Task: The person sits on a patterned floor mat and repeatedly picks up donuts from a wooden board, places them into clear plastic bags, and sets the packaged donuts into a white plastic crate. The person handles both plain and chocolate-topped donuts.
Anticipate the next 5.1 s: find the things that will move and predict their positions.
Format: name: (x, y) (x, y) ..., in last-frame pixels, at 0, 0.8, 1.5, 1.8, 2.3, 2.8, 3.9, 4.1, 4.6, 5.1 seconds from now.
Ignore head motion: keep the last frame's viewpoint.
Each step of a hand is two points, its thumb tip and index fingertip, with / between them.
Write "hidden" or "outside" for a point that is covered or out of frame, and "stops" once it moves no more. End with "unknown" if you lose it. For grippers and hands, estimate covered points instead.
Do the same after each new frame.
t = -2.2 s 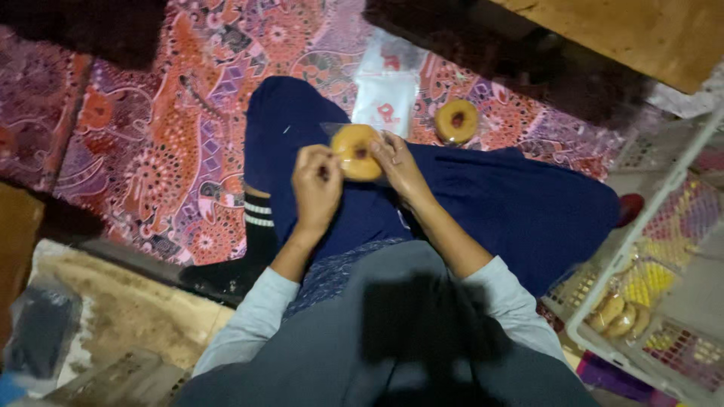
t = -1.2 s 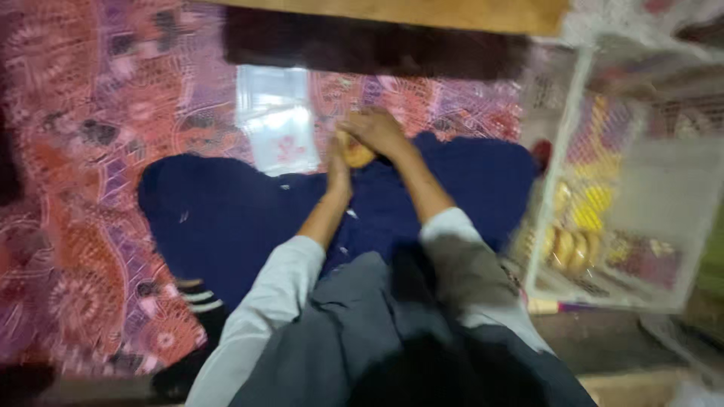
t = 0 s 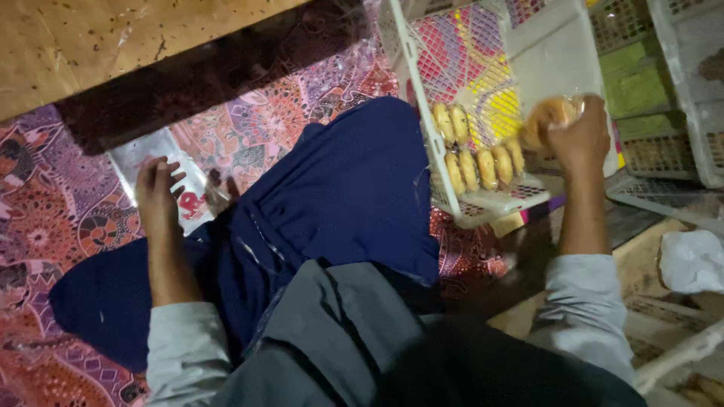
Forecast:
bagged golden donut: (557, 120) (543, 134) (532, 145) (532, 145) (532, 145) (532, 145) (532, 145) hidden hidden hidden
bagged golden donut: (537, 131) (527, 141) (518, 149) (518, 149) (518, 149) (518, 149) (518, 149) hidden hidden hidden
clear plastic bag with red logo: hidden hidden hidden hidden hidden (184, 185) (93, 82) (67, 57) outside (29, 63)
left hand: (165, 163)/(168, 158) (163, 183)/(157, 183) (170, 175)/(166, 175) (168, 174)/(158, 168) (168, 169)/(162, 169) (153, 167)/(153, 166) (74, 96)/(34, 76) (18, 37)/(2, 29) outside (92, 101)/(33, 104)
right hand: (541, 123)/(581, 100) (463, 158)/(466, 138) (397, 172)/(399, 146) (463, 177)/(460, 162) (449, 183)/(468, 157) (438, 133)/(452, 106) (114, 107)/(61, 67) (82, 5)/outside outside (63, 95)/(24, 24)

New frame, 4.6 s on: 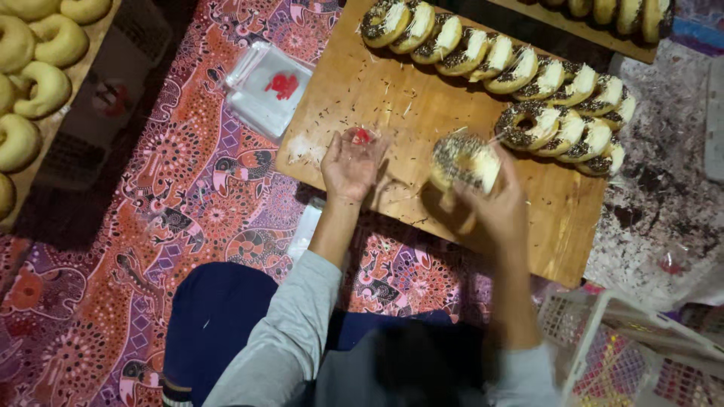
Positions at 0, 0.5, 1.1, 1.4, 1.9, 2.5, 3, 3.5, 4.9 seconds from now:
chocolate and cheese topped donut: (466, 164) (382, 207) (222, 362) (184, 390) (195, 378) (214, 324) (365, 275) hidden hidden
clear plastic bag with red logo: (360, 153) (376, 207) (215, 358) (184, 380) (203, 362) (218, 321) (366, 274) hidden hidden
clear plastic bag with red logo: hidden hidden hidden hidden hidden hidden hidden (321, 273) (417, 233)
left hand: (339, 133)/(353, 131) (394, 241)/(359, 211) (233, 320)/(236, 306) (209, 326)/(213, 316) (209, 357)/(206, 339) (205, 334)/(209, 341) (319, 268)/(318, 256) (319, 259)/(301, 238) (411, 272)/(411, 259)
right hand: (451, 181)/(483, 139) (377, 218)/(406, 183) (255, 325)/(259, 311) (204, 352)/(190, 343) (269, 336)/(264, 306) (270, 301)/(278, 307) (381, 262)/(382, 260) (331, 259)/(330, 252) (411, 248)/(412, 230)

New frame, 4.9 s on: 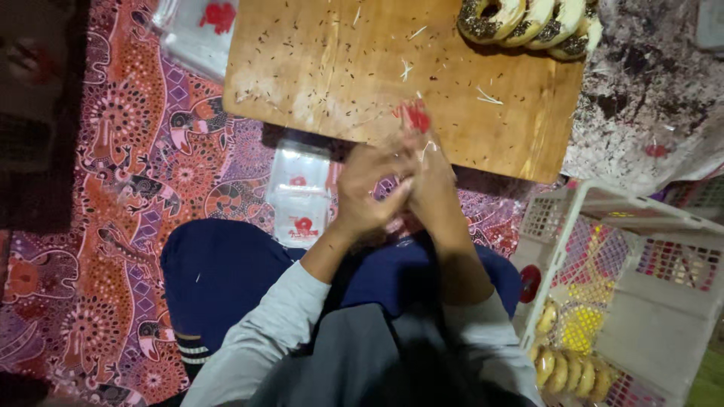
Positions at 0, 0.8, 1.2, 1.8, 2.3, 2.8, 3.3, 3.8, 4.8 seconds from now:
chocolate and cheese topped donut: (491, 16) (444, 74) (356, 131) (308, 164) (219, 327) (219, 318) (243, 320) (215, 305) hidden
clear plastic bag with red logo: (405, 133) (330, 100) (338, 108) (315, 156) (232, 304) (233, 303) (251, 307) (224, 296) hidden
clear plastic bag with red logo: (301, 220) (301, 220) (301, 220) (301, 220) (301, 220) (301, 220) (301, 220) (301, 220) (313, 197)
left hand: (403, 175)/(400, 158) (297, 85)/(319, 79) (300, 107)/(333, 78) (361, 209)/(357, 193) (221, 278)/(226, 270) (218, 290)/(221, 281) (195, 290)/(215, 272) (207, 300)/(209, 315) (323, 201)/(306, 184)
right hand: (400, 154)/(400, 134) (438, 120)/(463, 66) (365, 159)/(384, 112) (351, 168)/(350, 137) (250, 285)/(248, 278) (241, 259)/(223, 243) (272, 274)/(264, 260) (260, 269)/(275, 274) (326, 185)/(328, 181)

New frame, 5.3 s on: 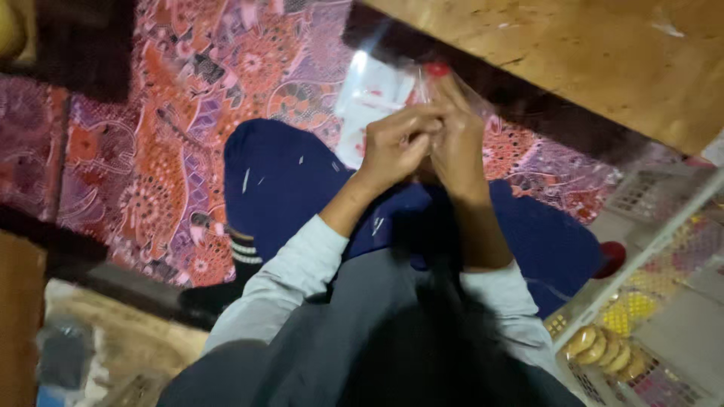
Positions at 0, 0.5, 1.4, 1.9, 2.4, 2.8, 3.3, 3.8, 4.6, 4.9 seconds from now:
chocolate and cheese topped donut: outside outside (454, 58) (448, 61) (324, 188) (279, 219) (284, 215) (278, 231) (297, 228) (307, 235)
clear plastic bag with red logo: (438, 93) (477, 43) (439, 31) (442, 63) (322, 190) (274, 220) (277, 215) (268, 233) (293, 227) (305, 236)
left hand: (424, 127)/(432, 120) outside (401, 21)/outside (461, 130)/(462, 116) (300, 198)/(305, 189) (252, 216)/(262, 209) (250, 208)/(264, 201) (263, 206)/(266, 192) (236, 219)/(250, 195) (276, 206)/(292, 199)
right hand: (422, 113)/(422, 85) outside (443, 92)/(498, 26) (441, 95)/(487, 40) (327, 200)/(346, 184) (283, 224)/(304, 224) (280, 180)/(285, 183) (248, 232)/(214, 213) (327, 203)/(321, 180) (324, 199)/(314, 197)

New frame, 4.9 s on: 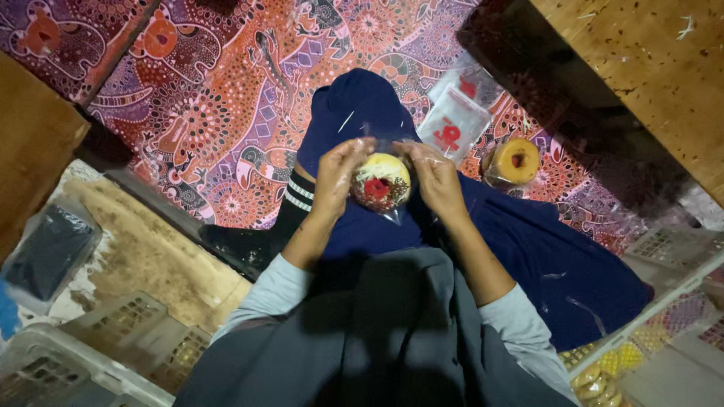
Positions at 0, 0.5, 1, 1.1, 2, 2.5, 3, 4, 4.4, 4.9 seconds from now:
chocolate and cheese topped donut: (496, 170) (496, 170) hidden hidden hidden hidden outside (644, 342) stops
chocolate and cheese topped donut: (517, 161) (517, 161) (517, 161) (517, 161) hidden hidden outside (657, 354) stops
chocolate and cheese topped donut: (380, 182) (381, 158) (398, 147) (429, 155) (515, 143) (537, 174) outside (666, 366) stops
clear plastic bag with red logo: (380, 181) (381, 158) (398, 147) (429, 155) (515, 143) (537, 174) outside (666, 366) stops
clear plastic bag with red logo: (452, 127) (452, 127) (452, 127) (452, 127) (452, 127) (452, 127) (452, 127) (452, 127) (456, 128) (490, 112)
left hand: (361, 144)/(373, 144) (355, 156)/(354, 169) (375, 159)/(371, 165) (413, 164)/(408, 170) (489, 142)/(477, 146) (513, 164)/(517, 156) (551, 153)/(551, 148) (448, 120)/(451, 108) (456, 118)/(461, 111) (467, 84)/(470, 46)
right hand: (416, 148)/(399, 146) (410, 151)/(414, 169) (448, 156)/(456, 142) (449, 158)/(441, 152) (529, 142)/(544, 131) (561, 161)/(557, 148) outside (493, 112)/(507, 98) (498, 105)/(529, 94) (532, 101)/(548, 83)

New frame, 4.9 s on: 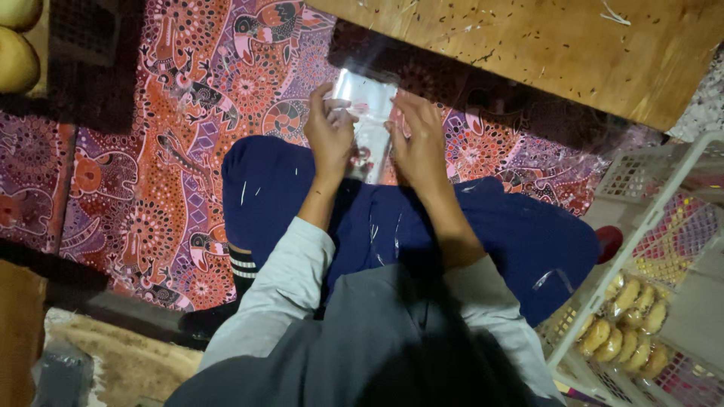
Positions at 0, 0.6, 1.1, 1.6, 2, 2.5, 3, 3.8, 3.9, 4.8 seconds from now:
chocolate and cheese topped donut: hidden hidden outside (526, 82) (429, 59) (370, 111) (338, 132) (294, 234) (295, 238) (308, 252)
clear plastic bag with red logo: (364, 141) (401, 118) (401, 43) (406, 18) (429, 55) (364, 100) (340, 117) (300, 230) (299, 231) (310, 246)
left hand: (347, 114)/(332, 82) (377, 100)/(374, 70) outside outside (431, 95)/(422, 52) (395, 197)/(383, 183) (341, 176)/(326, 171) (269, 210)/(272, 207) (267, 210)/(269, 205) (294, 228)/(287, 215)
right hand: (390, 122)/(395, 101) (383, 145)/(391, 111) outside (507, 102)/(559, 36) (432, 91)/(470, 36) (373, 131)/(396, 74) (352, 159)/(358, 112) (315, 203)/(328, 185) (305, 224)/(302, 206) (285, 220)/(281, 211)

